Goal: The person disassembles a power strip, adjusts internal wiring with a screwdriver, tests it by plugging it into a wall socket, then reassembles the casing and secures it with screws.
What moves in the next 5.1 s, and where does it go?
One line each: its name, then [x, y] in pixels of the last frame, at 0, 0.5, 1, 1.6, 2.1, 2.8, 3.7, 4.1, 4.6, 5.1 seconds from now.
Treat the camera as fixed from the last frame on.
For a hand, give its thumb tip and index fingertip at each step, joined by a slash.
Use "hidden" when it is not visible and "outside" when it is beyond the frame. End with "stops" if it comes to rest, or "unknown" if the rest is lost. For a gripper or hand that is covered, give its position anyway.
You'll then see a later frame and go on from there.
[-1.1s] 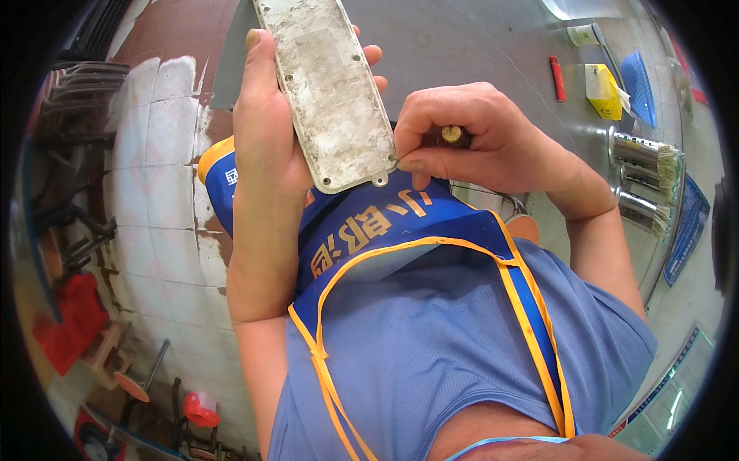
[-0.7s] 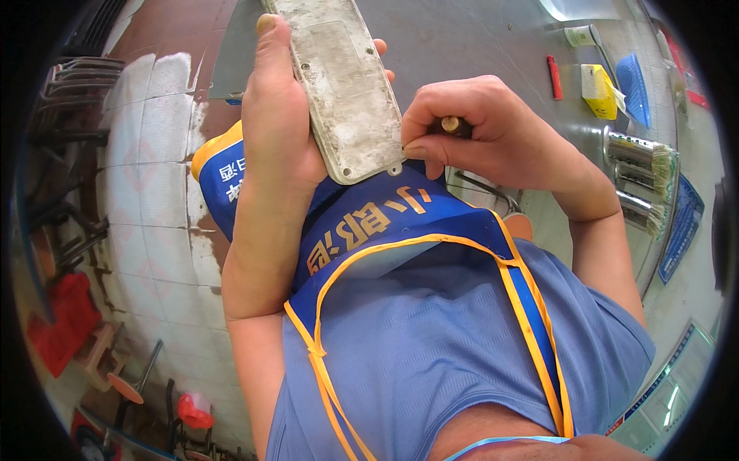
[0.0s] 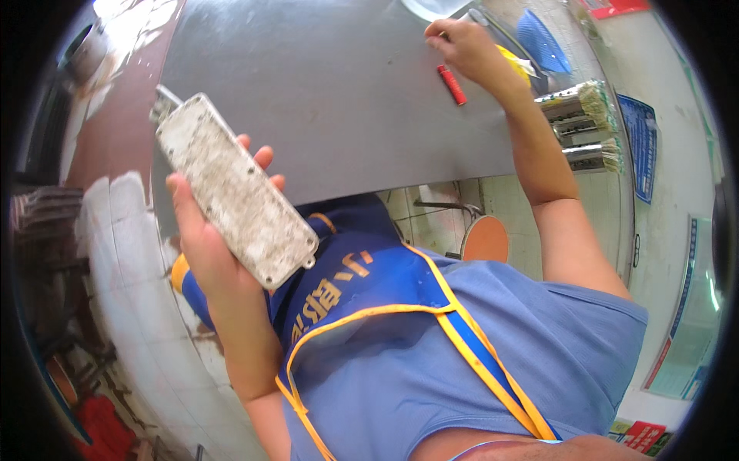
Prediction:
dirty white power strip: [237, 190] [236, 191] [242, 188] [263, 178] [265, 179] [230, 183] [233, 184] [228, 188] [227, 185] [214, 192]
clear-handled tester screwdriver: hidden hidden hidden [343, 258] [337, 248] [366, 172] [355, 180] [369, 177] [361, 178] hidden
left hand: [173, 179]/[218, 138] [174, 183]/[219, 141] [169, 179]/[232, 136] [182, 168]/[246, 131] [180, 162]/[240, 122] [159, 168]/[210, 129] [164, 167]/[215, 132] [159, 173]/[211, 134] [159, 167]/[209, 135] [157, 172]/[200, 135]
right hand: [428, 40]/[430, 37] [389, 58]/[394, 56] [396, 57]/[394, 55] [309, 265]/[306, 273] [307, 257]/[304, 264] [425, 132]/[379, 114] [455, 145]/[414, 142] [385, 205]/[364, 187] [346, 234]/[325, 190] [330, 219]/[314, 178]

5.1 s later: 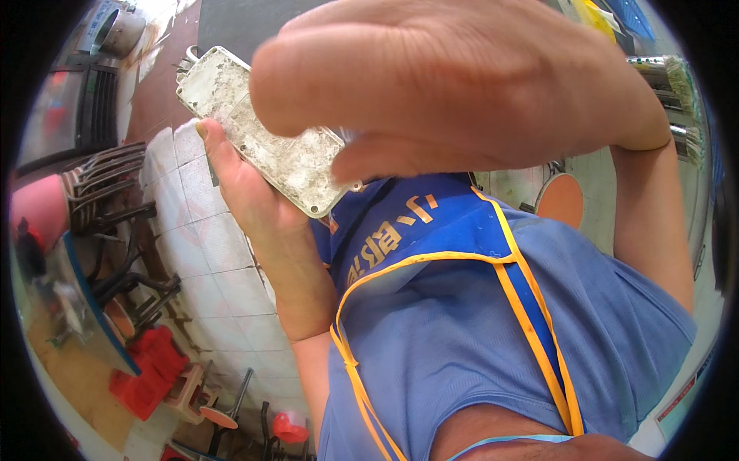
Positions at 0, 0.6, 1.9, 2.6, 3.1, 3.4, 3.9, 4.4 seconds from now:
dirty white power strip: [261, 136] [271, 125] [272, 123] [285, 112] stops
clear-handled tester screwdriver: hidden hidden [363, 137] [368, 134] [368, 112] [362, 141] [371, 119] [359, 113]
left hand: [197, 127]/[243, 82] [201, 125]/[249, 70] [208, 126]/[258, 82] [227, 113]/[270, 73] [225, 111]/[273, 73] [226, 113]/[271, 77] [222, 113]/[266, 75] [219, 114]/[270, 75]
right hand: [358, 173]/[338, 126] [375, 155]/[360, 99] [400, 159]/[373, 102] [391, 132]/[371, 82] [382, 139]/[358, 89] [391, 130]/[363, 84] [386, 144]/[354, 93] [394, 142]/[367, 99]

